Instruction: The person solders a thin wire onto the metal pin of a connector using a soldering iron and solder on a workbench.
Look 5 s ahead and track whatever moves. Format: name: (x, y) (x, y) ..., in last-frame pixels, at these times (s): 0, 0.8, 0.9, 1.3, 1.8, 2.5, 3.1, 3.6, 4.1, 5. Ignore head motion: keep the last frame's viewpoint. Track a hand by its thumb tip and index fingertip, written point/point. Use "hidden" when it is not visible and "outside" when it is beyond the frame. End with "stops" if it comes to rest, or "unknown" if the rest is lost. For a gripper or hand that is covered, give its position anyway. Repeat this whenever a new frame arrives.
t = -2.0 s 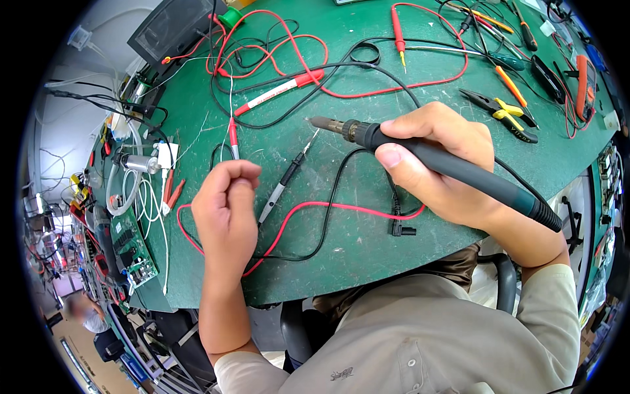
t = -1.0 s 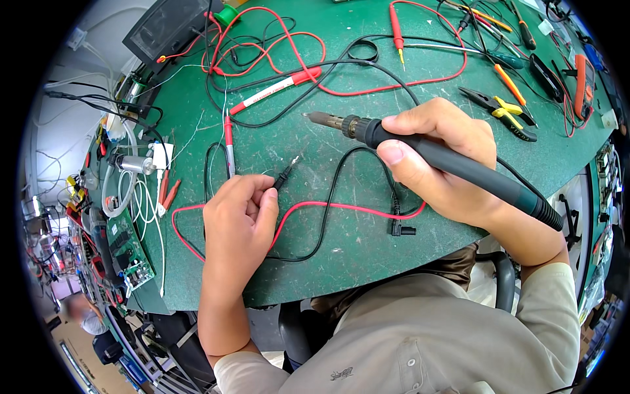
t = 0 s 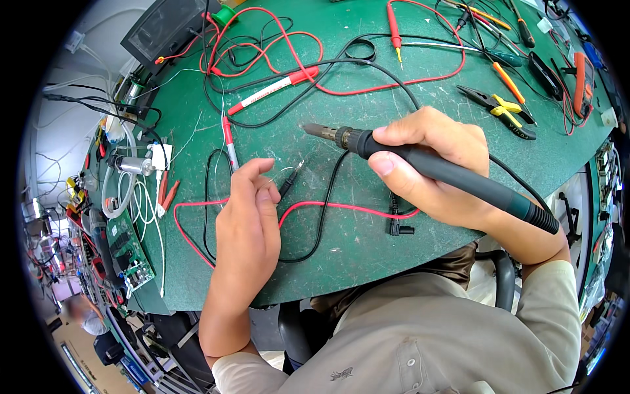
soldering iron: (429, 164) (429, 174) (430, 174) (430, 172) (430, 171) (434, 191) (447, 158) (421, 217) (415, 216) (406, 213)
solder wire: (272, 179) (269, 181) (278, 173) (271, 178) (268, 167) (295, 169) (302, 172) stops
left hand: (263, 190)/(268, 167) (265, 183)/(271, 168) (264, 184)/(272, 170) (259, 179)/(265, 175) (261, 175)/(258, 186) (288, 185)/(277, 194) (294, 187)/(283, 194) (290, 190)/(282, 196) (292, 189)/(285, 193) (295, 189)/(286, 190)
right hand: (372, 163)/(384, 140) (375, 171)/(382, 148) (375, 171)/(383, 147) (376, 168)/(384, 144) (376, 167)/(384, 143) (381, 180)/(387, 164) (403, 165)/(398, 139) (387, 214)/(395, 195) (380, 212)/(387, 195) (380, 215)/(383, 196)

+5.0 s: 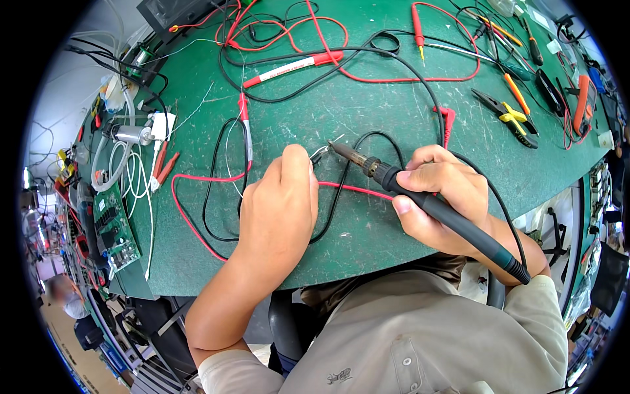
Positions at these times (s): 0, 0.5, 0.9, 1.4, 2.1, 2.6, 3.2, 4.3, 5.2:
soldering iron: (423, 199) (424, 199) (423, 200) (425, 201) (433, 196) (434, 196) (428, 201) (428, 201) (412, 218)
solder wire: (316, 153) (316, 152) (315, 153) (316, 154) (309, 152) (315, 150) (316, 151) (317, 151) (303, 158)
left hand: (307, 169)/(299, 168) (305, 170)/(299, 168) (305, 170)/(300, 169) (304, 170)/(301, 165) (294, 163)/(288, 171) (302, 163)/(295, 161) (302, 164)/(294, 162) (305, 163)/(298, 162) (285, 168)/(282, 176)
right hand: (396, 200)/(404, 181) (399, 202)/(402, 184) (398, 202)/(403, 190) (400, 200)/(405, 187) (408, 197)/(413, 179) (407, 196)/(412, 178) (400, 200)/(402, 184) (402, 201)/(402, 186) (396, 214)/(392, 208)

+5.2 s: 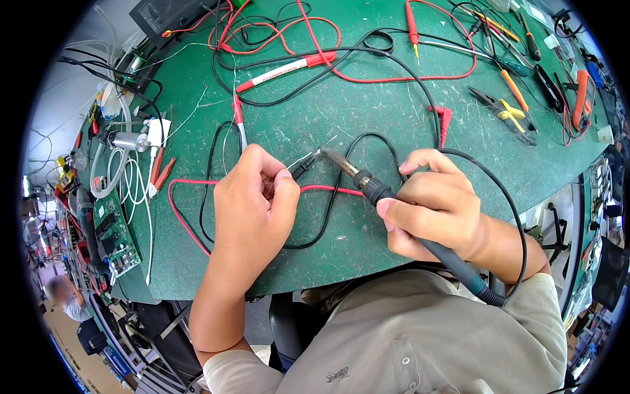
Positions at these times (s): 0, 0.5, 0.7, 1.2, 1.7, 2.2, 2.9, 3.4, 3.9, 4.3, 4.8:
soldering iron: (408, 221) (407, 223) (410, 221) (423, 209) (428, 209) (425, 210) (425, 211) stops
right hand: (392, 216)/(388, 212) (392, 215)/(389, 212) (394, 213)/(391, 209) (406, 200)/(401, 195) (408, 201)/(407, 193) (406, 202)/(404, 192) (402, 208)/(401, 195) stops

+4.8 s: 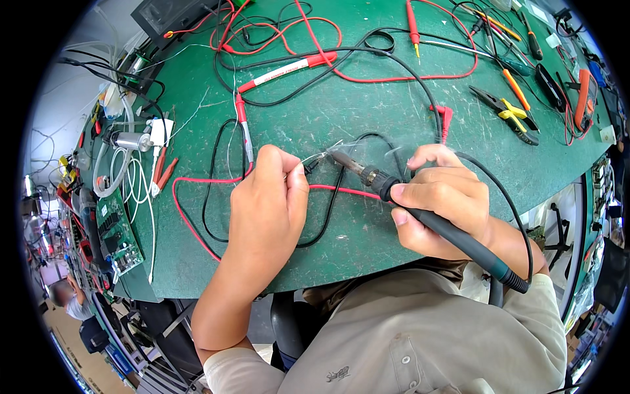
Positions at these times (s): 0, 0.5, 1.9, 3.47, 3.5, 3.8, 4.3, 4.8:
soldering iron: (421, 214) (413, 222) (419, 220) (429, 195) (435, 195) stops
solder wire: (310, 158) (304, 160) (309, 157) (294, 156) (299, 155) (301, 156) (299, 158) (293, 151)
left hand: (298, 166)/(289, 171) (290, 168)/(283, 175) (294, 166)/(286, 168) (280, 167)/(281, 168) (281, 167)/(282, 169) (282, 169)/(282, 169) (279, 171)/(277, 173) (274, 165)/(271, 168)
right hand: (398, 209)/(400, 198) (398, 217)/(391, 210) (400, 214)/(397, 203) (411, 196)/(417, 180) stops

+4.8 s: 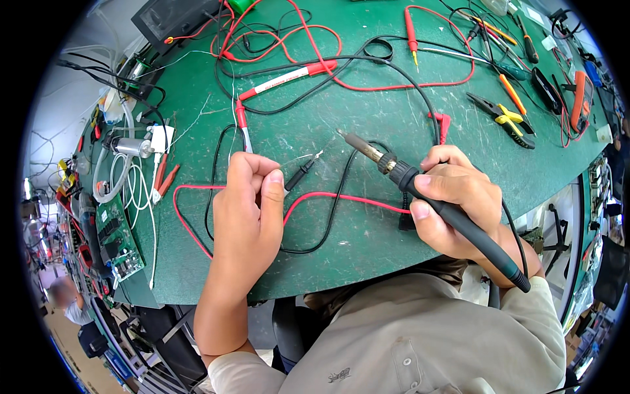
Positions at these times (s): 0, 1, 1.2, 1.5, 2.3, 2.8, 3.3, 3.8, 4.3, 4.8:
soldering iron: (435, 201) (423, 213) (414, 213) (413, 211) (425, 208) (421, 213) (419, 219) (417, 221) (421, 216) (417, 222)
solder wire: (294, 159) (294, 155) (291, 154) (290, 154) (300, 161) (306, 162) (310, 163) stops
left hand: (275, 173)/(273, 176) (274, 170)/(267, 170) (272, 168)/(265, 168) (272, 168)/(265, 168) (281, 175)/(275, 179) (288, 174)/(282, 178) (298, 176)/(292, 173) stops
right hand: (411, 202)/(418, 188) (396, 206)/(398, 189) (386, 205)/(388, 190) (386, 202)/(387, 190) (400, 205)/(403, 189) (398, 213)/(403, 198) (396, 215)/(394, 202) (393, 216)/(391, 204) (397, 214)/(397, 199) (393, 217)/(390, 206)

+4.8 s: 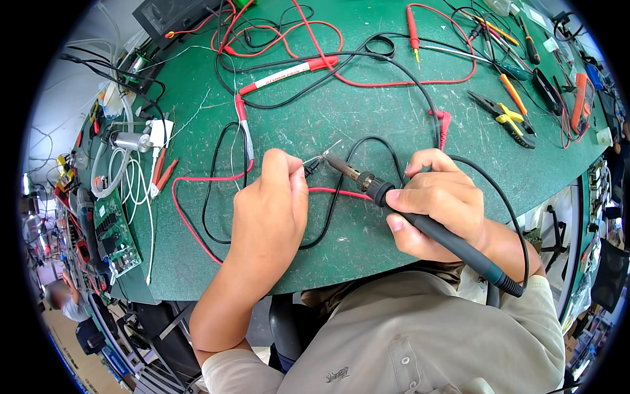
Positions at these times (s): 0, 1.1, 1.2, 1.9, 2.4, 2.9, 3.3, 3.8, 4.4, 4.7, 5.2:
soldering iron: (417, 219) (444, 195) (441, 192) (458, 174) (465, 106) (446, 126) (449, 118) (447, 121) (448, 121) (445, 120) hidden
black and grey test probe connector: (310, 169) (310, 169) (310, 169) (290, 178) (291, 135) (291, 143) (273, 140) (273, 145) (272, 149) (273, 152) (269, 157)
solder wire: (311, 160) (226, 105) stops
left hand: (298, 170)/(292, 167) (195, 137)/(206, 128) (169, 140)/(178, 129) (280, 187)/(273, 174) (291, 154)/(291, 149) (288, 165)/(297, 156) (275, 163)/(287, 154) (277, 168)/(285, 155) (285, 174)/(282, 163) (285, 173)/(280, 167) (292, 178)/(275, 170)
right hand: (394, 214)/(391, 203) (413, 189)/(420, 170) (411, 189)/(416, 168) (421, 167)/(424, 147) (426, 99)/(430, 77) (443, 149)/(458, 112) (454, 147)/(467, 107) (448, 148)/(457, 108) stops

